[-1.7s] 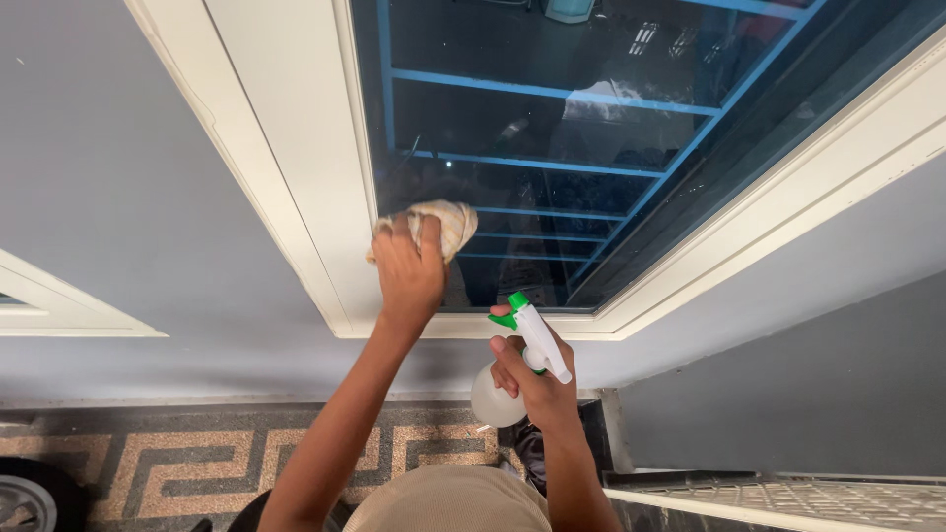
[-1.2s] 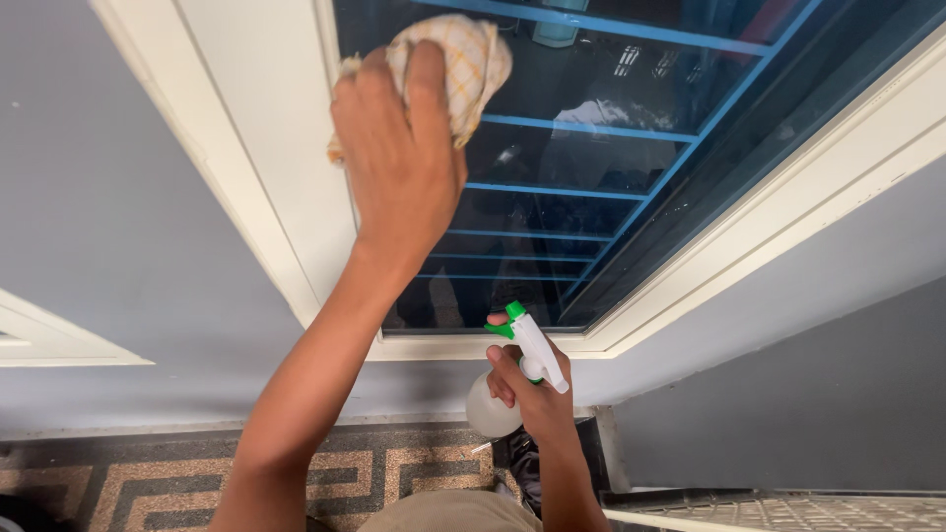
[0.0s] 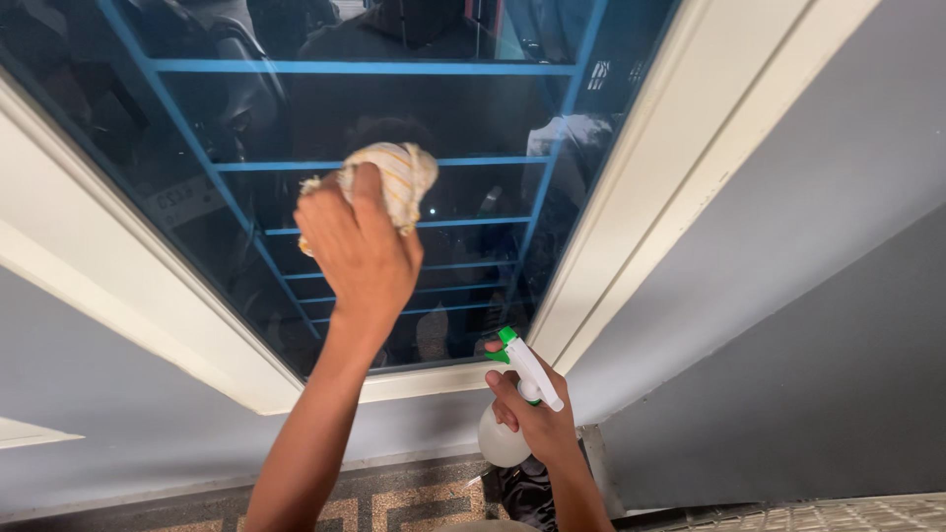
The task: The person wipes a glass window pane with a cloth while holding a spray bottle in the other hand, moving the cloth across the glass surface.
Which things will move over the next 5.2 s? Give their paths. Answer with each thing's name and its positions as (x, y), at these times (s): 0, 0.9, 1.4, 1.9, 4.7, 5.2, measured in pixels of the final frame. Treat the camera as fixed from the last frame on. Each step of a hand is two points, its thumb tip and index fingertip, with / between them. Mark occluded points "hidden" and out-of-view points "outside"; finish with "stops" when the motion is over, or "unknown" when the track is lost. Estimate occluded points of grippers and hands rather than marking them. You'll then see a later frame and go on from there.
cream cloth with yellow checks: (381, 183) (368, 24) (300, 71) (172, 33) hidden (199, 73)
white spray bottle with green nozzle: (520, 399) (645, 385) (585, 389) (501, 398) (597, 395) (546, 401)
left hand: (392, 207)/(366, 153) (485, 9)/(488, 25) (304, 127)/(268, 45) (171, 55)/outside outside/(434, 11) (213, 139)/(131, 44)
right hand: (490, 375)/(489, 347) (618, 363)/(608, 337) (553, 370)/(545, 344) (468, 379)/(465, 349) (560, 380)/(549, 352) (511, 385)/(501, 356)

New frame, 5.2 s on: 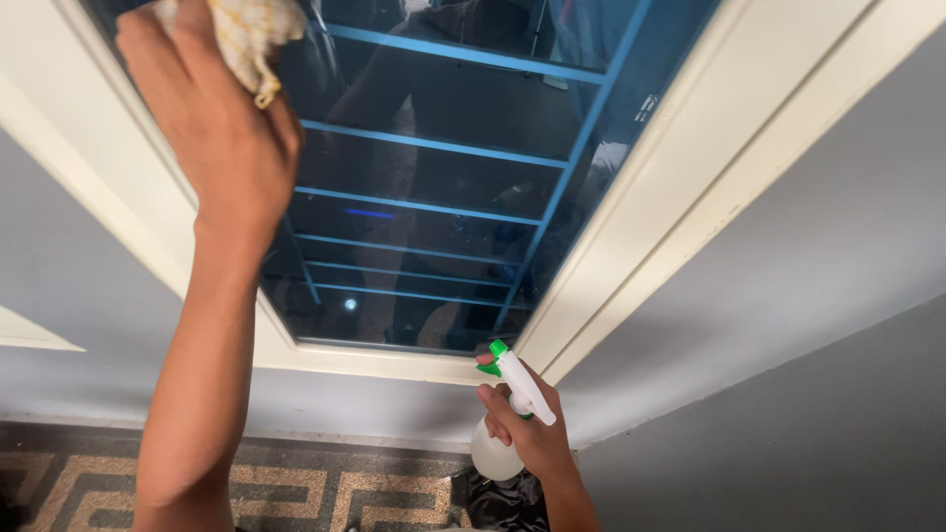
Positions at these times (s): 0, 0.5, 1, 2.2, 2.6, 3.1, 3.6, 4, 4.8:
cream cloth with yellow checks: (248, 37) outside (327, 22) (535, 228) (423, 125) (353, 242) (310, 118) (359, 320) (387, 224)
white spray bottle with green nozzle: (513, 411) (455, 410) (432, 406) (540, 435) (529, 438) (466, 423) (421, 436) (393, 437) (422, 443)
left hand: (250, 98)/outside (214, 12)/outside (309, 44)/outside (528, 239)/(550, 206) (418, 173)/(411, 115) (357, 262)/(342, 222) (308, 171)/(282, 108) (352, 334)/(354, 313) (386, 258)/(376, 218)
right hand: (482, 388)/(479, 359) (426, 386)/(428, 358) (404, 382)/(409, 353) (513, 408)/(514, 379) (502, 413)/(502, 381) (436, 404)/(437, 371) (395, 411)/(401, 378) (370, 410)/(381, 382) (402, 414)/(415, 385)

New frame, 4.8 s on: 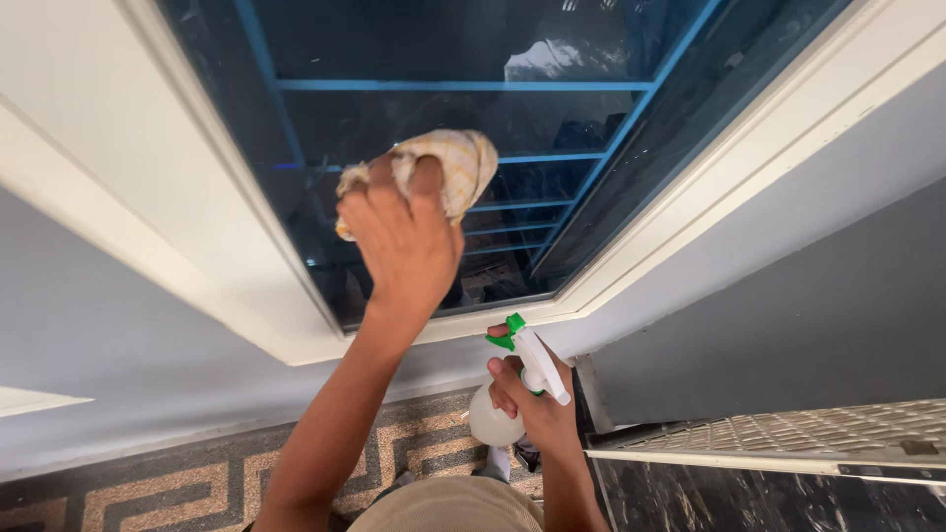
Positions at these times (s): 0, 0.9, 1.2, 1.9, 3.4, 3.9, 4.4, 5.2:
cream cloth with yellow checks: (435, 171) (614, 117) (618, 203) (639, 183) (475, 261) (410, 261) (364, 261) (382, 235)
white spray bottle with green nozzle: (520, 383) (658, 336) (700, 333) (746, 320) (605, 342) (563, 356) (509, 369) (494, 369)
left hand: (433, 211)/(431, 166) (586, 154)/(628, 97) (608, 226)/(626, 192) (627, 207)/(648, 166) (477, 283)/(474, 254) (414, 284)/(396, 249) (372, 284)/(348, 253) (385, 264)/(370, 226)
right hand: (493, 362)/(493, 332) (629, 320)/(620, 291) (668, 320)/(656, 291) (718, 307)/(703, 279) (575, 329)/(564, 298) (531, 338)/(524, 308) (477, 353)/(474, 321) (463, 349)/(463, 319)

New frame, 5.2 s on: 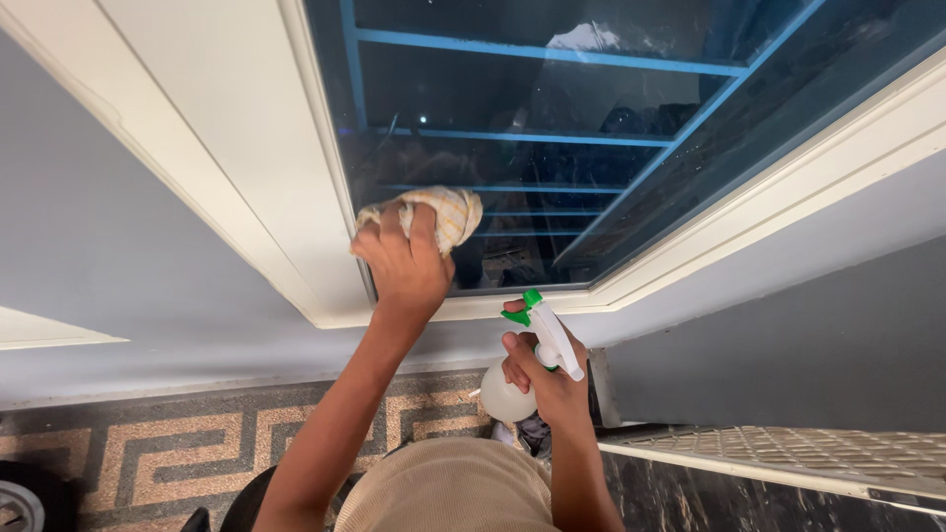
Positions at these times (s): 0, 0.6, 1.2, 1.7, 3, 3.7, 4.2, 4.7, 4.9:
cream cloth with yellow checks: (435, 216) (492, 216) (503, 280) (638, 175) (601, 286) (604, 331) (594, 297) (587, 261) (596, 265)
white spray bottle with green nozzle: (534, 359) (583, 354) (630, 346) (701, 333) (781, 341) (674, 383) (626, 364) (587, 341) (552, 350)
left hand: (432, 245)/(426, 206) (483, 248)/(486, 207) (498, 292)/(504, 269) (621, 206)/(645, 163) (597, 294)/(607, 272) (603, 304)/(608, 289) (536, 324)/(525, 299) (591, 397)/(544, 325) (564, 386)/(539, 332)
right hand: (506, 337)/(507, 307) (555, 333)/(553, 303) (602, 329)/(594, 298) (673, 312)/(664, 283) (754, 320)/(737, 293) (678, 373)/(631, 329) (629, 340)/(605, 304) (611, 329)/(599, 274) (603, 392)/(601, 277)

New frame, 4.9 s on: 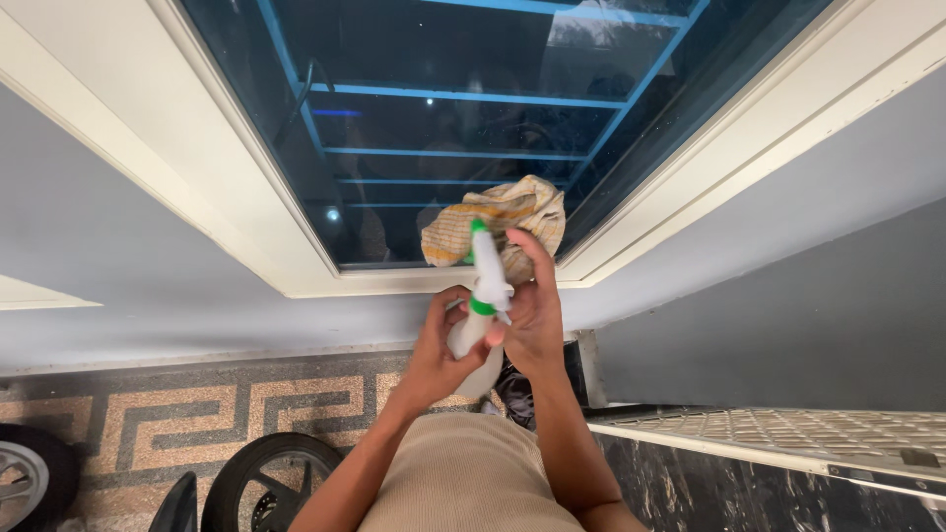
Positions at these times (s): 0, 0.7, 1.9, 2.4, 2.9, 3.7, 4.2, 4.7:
cream cloth with yellow checks: (500, 220) (556, 253) (576, 233) (617, 70) (437, 179) (491, 77) (499, 192) (573, 169)
white spray bottle with green nozzle: (482, 310) (441, 316) (405, 313) (365, 319) (285, 299) (310, 302) (406, 312) (491, 313)
left hand: (492, 345)/(470, 293) (472, 303)/(449, 239) (428, 291)/(409, 251) (398, 298)/(380, 248) (320, 283)/(300, 233) (347, 287)/(329, 238) (437, 297)/(428, 246) (514, 294)/(506, 252)
right hand: (493, 336)/(513, 235) (565, 255)/(592, 233) (598, 227)/(621, 196) (573, 81)/(628, 60) (419, 184)/(431, 169) (464, 120)/(481, 85) (510, 204)/(494, 188) (568, 189)/(576, 167)

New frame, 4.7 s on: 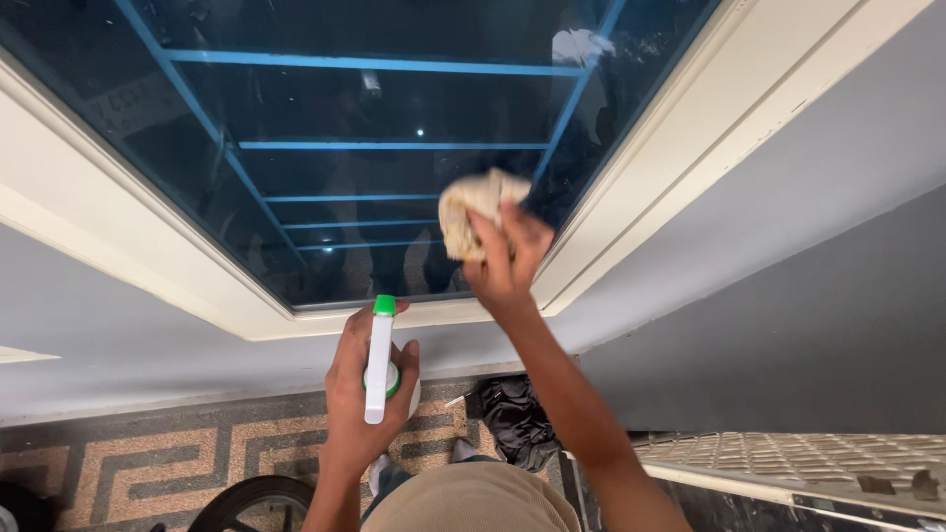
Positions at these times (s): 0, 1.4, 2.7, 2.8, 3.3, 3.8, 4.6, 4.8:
cream cloth with yellow checks: (477, 211) (311, 250) (245, 165) (365, 165) (339, 142) (585, 84) (311, 62) (165, 154)
white spray bottle with green nozzle: (384, 371) (224, 387) (144, 371) (159, 367) (282, 360) (350, 366) (198, 374) (152, 373)
left hand: (414, 347)/(397, 307) (264, 358)/(226, 317) (194, 346)/(158, 300) (208, 345)/(175, 301) (318, 335)/(291, 293) (379, 341)/(358, 298) (239, 347)/(206, 308) (196, 344)/(158, 303)
right hand: (477, 231)/(477, 210) (325, 264)/(315, 247) (261, 198)/(258, 159) (355, 189)/(375, 158) (356, 170)/(344, 141) (549, 120)/(602, 88) (305, 121)/(316, 70) (203, 179)/(173, 148)

